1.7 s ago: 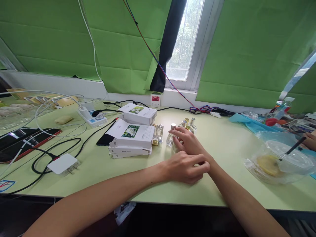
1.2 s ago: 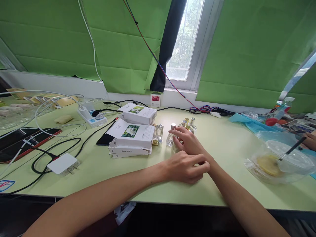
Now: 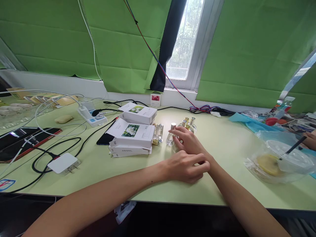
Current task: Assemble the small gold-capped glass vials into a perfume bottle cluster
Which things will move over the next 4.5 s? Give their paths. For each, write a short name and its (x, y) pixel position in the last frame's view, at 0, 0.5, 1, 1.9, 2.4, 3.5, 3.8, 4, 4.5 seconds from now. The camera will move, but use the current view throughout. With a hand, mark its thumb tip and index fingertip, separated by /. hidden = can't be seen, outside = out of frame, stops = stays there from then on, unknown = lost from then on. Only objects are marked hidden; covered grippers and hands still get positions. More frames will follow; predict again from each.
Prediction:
left hand: (200, 167)/(204, 167) (201, 167)/(204, 167) (201, 167)/(205, 167) (201, 168)/(204, 168) (201, 168)/(203, 168) (201, 168)/(202, 168) (199, 165)/(202, 165) (189, 145)/(194, 144) (175, 127)/(175, 120)
right hand: (174, 137)/(168, 132) (174, 136)/(168, 132) (174, 137)/(168, 132) (174, 137)/(167, 132) (174, 136)/(167, 127) (175, 136)/(167, 126) (170, 138)/(165, 131) (169, 143)/(165, 140) (174, 145)/(165, 143)

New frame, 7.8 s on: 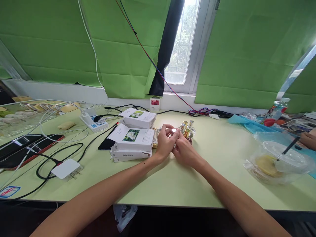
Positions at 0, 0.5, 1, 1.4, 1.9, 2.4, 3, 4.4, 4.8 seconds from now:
left hand: (180, 130)/(175, 129) (179, 130)/(175, 132) (177, 129)/(179, 132) (175, 128)/(179, 131) (179, 130)/(175, 132) (178, 129)/(178, 132) (172, 129)/(177, 133) (175, 142)/(177, 133) (177, 143)/(179, 133)
right hand: (173, 146)/(170, 146) (173, 146)/(170, 147) (173, 146)/(170, 147) (173, 147)/(170, 149) (172, 147)/(170, 147) (171, 146)/(168, 144) (174, 147)/(165, 142) (192, 132)/(189, 128) (188, 134)/(185, 128)

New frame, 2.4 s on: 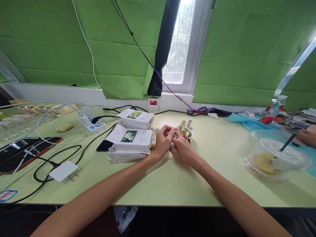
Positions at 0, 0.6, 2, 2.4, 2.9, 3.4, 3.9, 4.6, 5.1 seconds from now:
left hand: (175, 129)/(176, 132) (170, 129)/(175, 133) (173, 142)/(176, 133) (175, 143)/(177, 133) (172, 144)/(178, 134) (172, 146)/(177, 133) (173, 146)/(178, 133) (177, 145)/(177, 131) (179, 145)/(178, 131)
right hand: (170, 146)/(167, 145) (172, 147)/(164, 142) (190, 132)/(187, 127) (186, 134)/(183, 128) (185, 134)/(182, 128) (185, 133)/(184, 126) (190, 128)/(191, 123) (190, 125)/(186, 126) (188, 125)/(184, 123)

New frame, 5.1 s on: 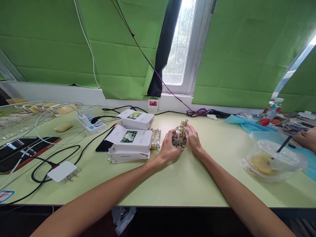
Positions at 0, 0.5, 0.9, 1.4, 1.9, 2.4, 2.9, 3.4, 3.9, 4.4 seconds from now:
round glass perfume bottle with metal sprayer: (186, 126) (184, 125) (181, 125) (178, 124) (177, 124) stops
right hand: (187, 126)/(184, 124) (187, 126)/(184, 123) (185, 126)/(183, 125) (185, 125)/(181, 124) (184, 125)/(180, 126) (185, 125)/(180, 128) (185, 125)/(179, 128) (184, 125)/(178, 126) (184, 125)/(179, 125) (193, 125)/(191, 124)

